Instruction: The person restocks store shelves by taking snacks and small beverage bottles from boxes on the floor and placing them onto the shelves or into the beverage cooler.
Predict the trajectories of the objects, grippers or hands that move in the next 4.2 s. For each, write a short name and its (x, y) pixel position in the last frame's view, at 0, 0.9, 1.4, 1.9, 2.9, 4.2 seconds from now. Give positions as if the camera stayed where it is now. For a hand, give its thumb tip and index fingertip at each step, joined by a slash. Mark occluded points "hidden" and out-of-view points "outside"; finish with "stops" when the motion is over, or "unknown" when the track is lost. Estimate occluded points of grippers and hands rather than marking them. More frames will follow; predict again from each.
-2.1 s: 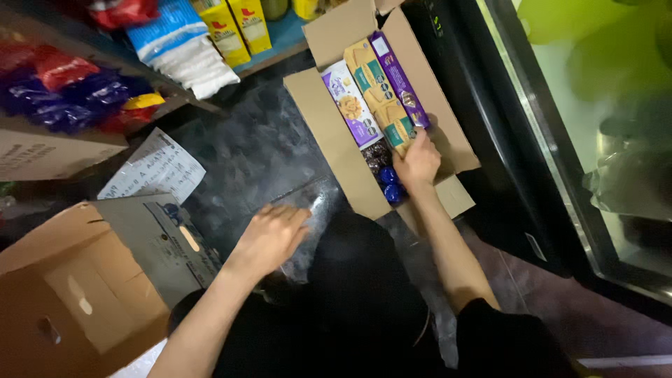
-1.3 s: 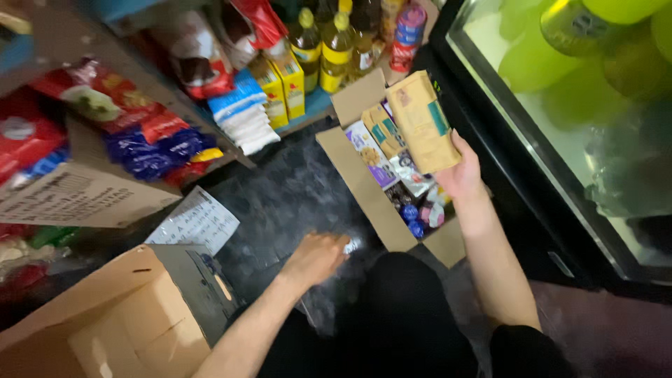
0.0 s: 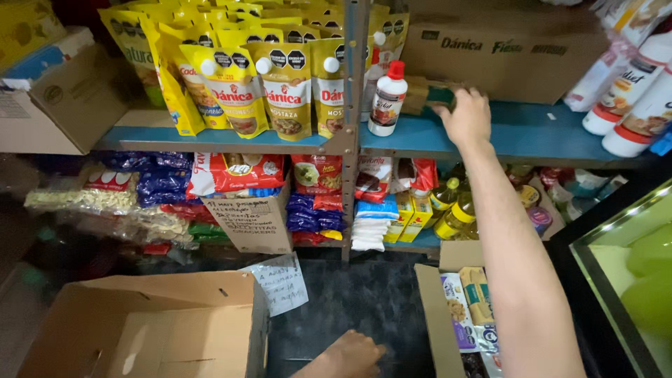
tan and green cracker pack: (433, 97) (466, 237) stops
tan and green cracker pack: (478, 294) (478, 294) (476, 289) (503, 287) (519, 119) hidden
left hand: (377, 370)/(374, 359) (379, 369)/(384, 357) (377, 374)/(377, 359) (382, 373)/(387, 358) (384, 365)/(381, 351) (372, 368)/(364, 360)
right hand: (434, 105)/(452, 88) (503, 265)/(509, 258) (464, 308)/(495, 306) (501, 307)/(525, 301) (522, 126)/(546, 107) (506, 172)/(514, 181)

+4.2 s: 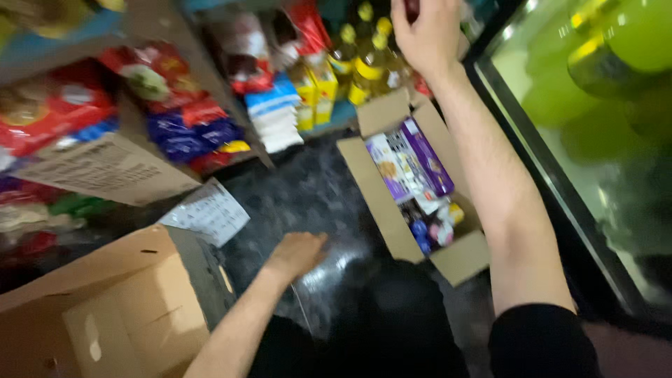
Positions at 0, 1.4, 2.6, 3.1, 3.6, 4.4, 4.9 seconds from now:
purple Chocolinas cookie pack: (427, 158) (384, 160) (349, 173) (330, 200) (364, 71) outside outside
left hand: (326, 254)/(318, 250) (344, 217)/(339, 204) (325, 214)/(310, 188) (321, 206)/(309, 192) (314, 200)/(309, 198) (303, 202)/(296, 202) (304, 205)/(295, 203)
right hand: outside/(408, 4) (409, 180)/(423, 178) (341, 186)/(349, 165) (346, 203)/(326, 181) (361, 93)/(372, 52) outside outside

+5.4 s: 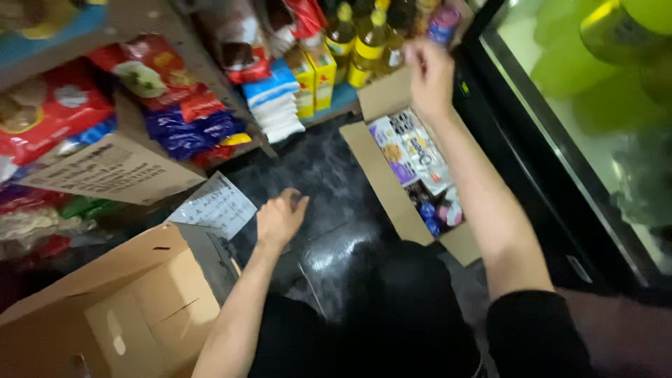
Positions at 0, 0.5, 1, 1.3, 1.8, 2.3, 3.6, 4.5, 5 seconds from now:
purple-white and green cookie packs: (393, 151) (393, 151) (399, 148) (401, 144) (424, 131) outside outside hidden hidden
left hand: (306, 200)/(297, 195) (305, 204)/(297, 202) (307, 207)/(300, 203) (306, 206)/(299, 203) (309, 202)/(302, 199) (310, 199)/(304, 196) (315, 196)/(305, 194) (308, 209)/(301, 207) (306, 211)/(299, 210)
right hand: (411, 53)/(405, 51) (400, 165)/(422, 177) (401, 156)/(405, 168) (401, 148)/(404, 154) (432, 144)/(437, 148) (481, 29)/(481, 31) outside (415, 175)/(442, 168) (414, 177)/(441, 169)

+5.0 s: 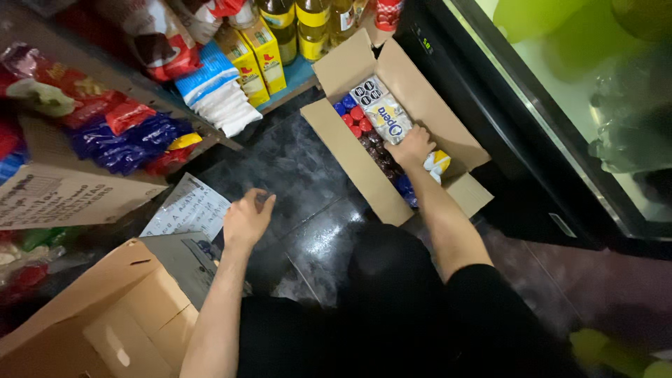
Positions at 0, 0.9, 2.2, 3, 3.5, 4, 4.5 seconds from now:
white Opera wafer pack: (385, 116) (420, 59) outside hidden hidden hidden hidden
yellow and white cookie pack: (438, 162) (438, 162) (438, 162) (438, 162) (436, 160) (435, 153) (461, 114)
left hand: (272, 198)/(266, 198) (282, 192)/(275, 190) (270, 200)/(261, 202) (273, 209)/(261, 207) (287, 213)/(278, 210) (286, 211)/(278, 206) (288, 205)/(281, 201)
right hand: (386, 143)/(413, 130) (432, 94)/(438, 87) outside unknown

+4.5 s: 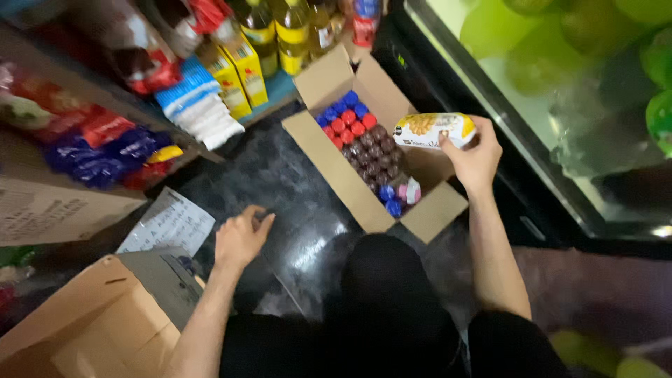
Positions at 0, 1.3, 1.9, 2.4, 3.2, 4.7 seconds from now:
yellow and white cookie pack: (434, 130) outside hidden hidden hidden hidden
pink and white cookie pack: (410, 191) (410, 191) (410, 191) (406, 194) (417, 83) hidden
right hand: (442, 137)/(466, 119) outside (372, 70)/(385, 58) (406, 209)/(407, 182) (425, 112)/(446, 74) outside

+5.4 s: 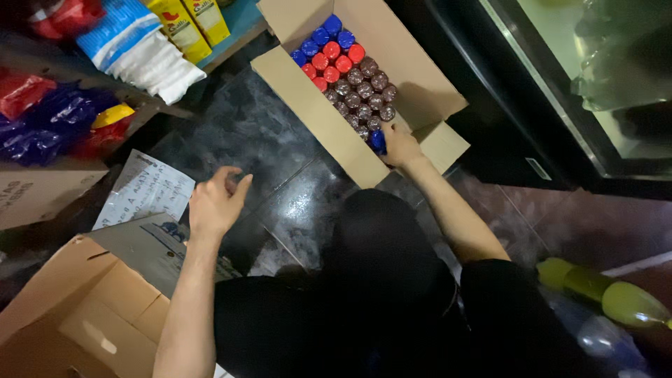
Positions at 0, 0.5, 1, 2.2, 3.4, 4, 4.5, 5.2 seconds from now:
left hand: (250, 181)/(240, 178) (261, 201)/(252, 195) (297, 241)/(288, 228) unknown
right hand: (375, 156)/(379, 123) (385, 150)/(379, 132) (401, 151)/(398, 126) unknown

